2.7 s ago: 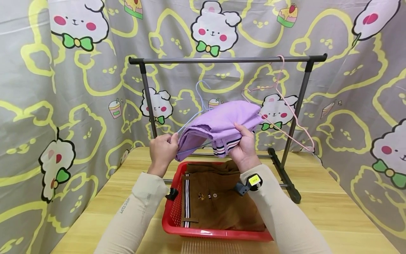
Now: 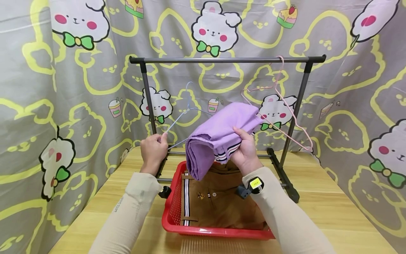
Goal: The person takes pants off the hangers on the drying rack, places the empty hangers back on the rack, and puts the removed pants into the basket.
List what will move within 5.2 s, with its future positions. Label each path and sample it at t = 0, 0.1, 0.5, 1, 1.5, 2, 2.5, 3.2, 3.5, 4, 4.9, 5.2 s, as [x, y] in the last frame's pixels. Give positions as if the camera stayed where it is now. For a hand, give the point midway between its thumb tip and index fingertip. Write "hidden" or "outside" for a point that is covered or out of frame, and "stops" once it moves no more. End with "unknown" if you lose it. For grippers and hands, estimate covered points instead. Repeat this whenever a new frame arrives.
purple pants with striped waistband: [219, 134] [218, 135] [214, 140] [208, 144] [202, 146] [196, 150] [195, 156] [200, 164] [203, 167] [206, 171] [212, 175] [214, 177]
light blue hanger: [190, 115] [190, 115] [188, 113] [185, 114] [185, 114] [186, 115] [186, 115] [187, 113] [189, 110] [188, 105] [188, 96] [188, 93]
left hand: [163, 140] [163, 140] [161, 139] [159, 140] [158, 140] [159, 140] [159, 140] [160, 138] [161, 136] [161, 133] [159, 124] [159, 122]
right hand: [232, 125] [231, 127] [225, 131] [220, 134] [213, 136] [205, 141] [205, 145] [210, 153] [215, 160] [222, 166] [232, 171] [235, 173]

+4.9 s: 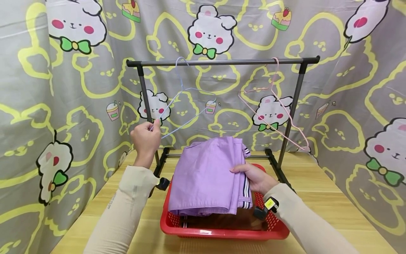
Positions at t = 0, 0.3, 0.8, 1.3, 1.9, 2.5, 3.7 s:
purple pants with striped waistband: [209, 176] [211, 178] [214, 179] [217, 181] stops
left hand: [155, 126] [156, 124] [159, 120] [162, 122] [163, 123] [156, 121] [187, 170]
right hand: [229, 172] [233, 174] [237, 176] [242, 177] [244, 180] stops

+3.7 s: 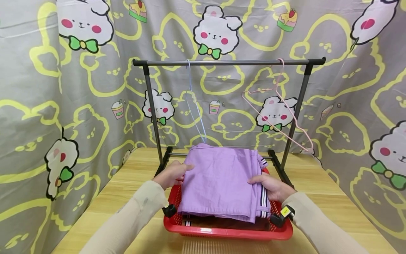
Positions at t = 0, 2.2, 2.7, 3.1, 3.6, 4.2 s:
purple pants with striped waistband: [222, 182] [222, 189] [223, 189] [223, 190] [224, 191] [225, 193]
left hand: [191, 170] [207, 180] [211, 187] [210, 190] [212, 194] [213, 196]

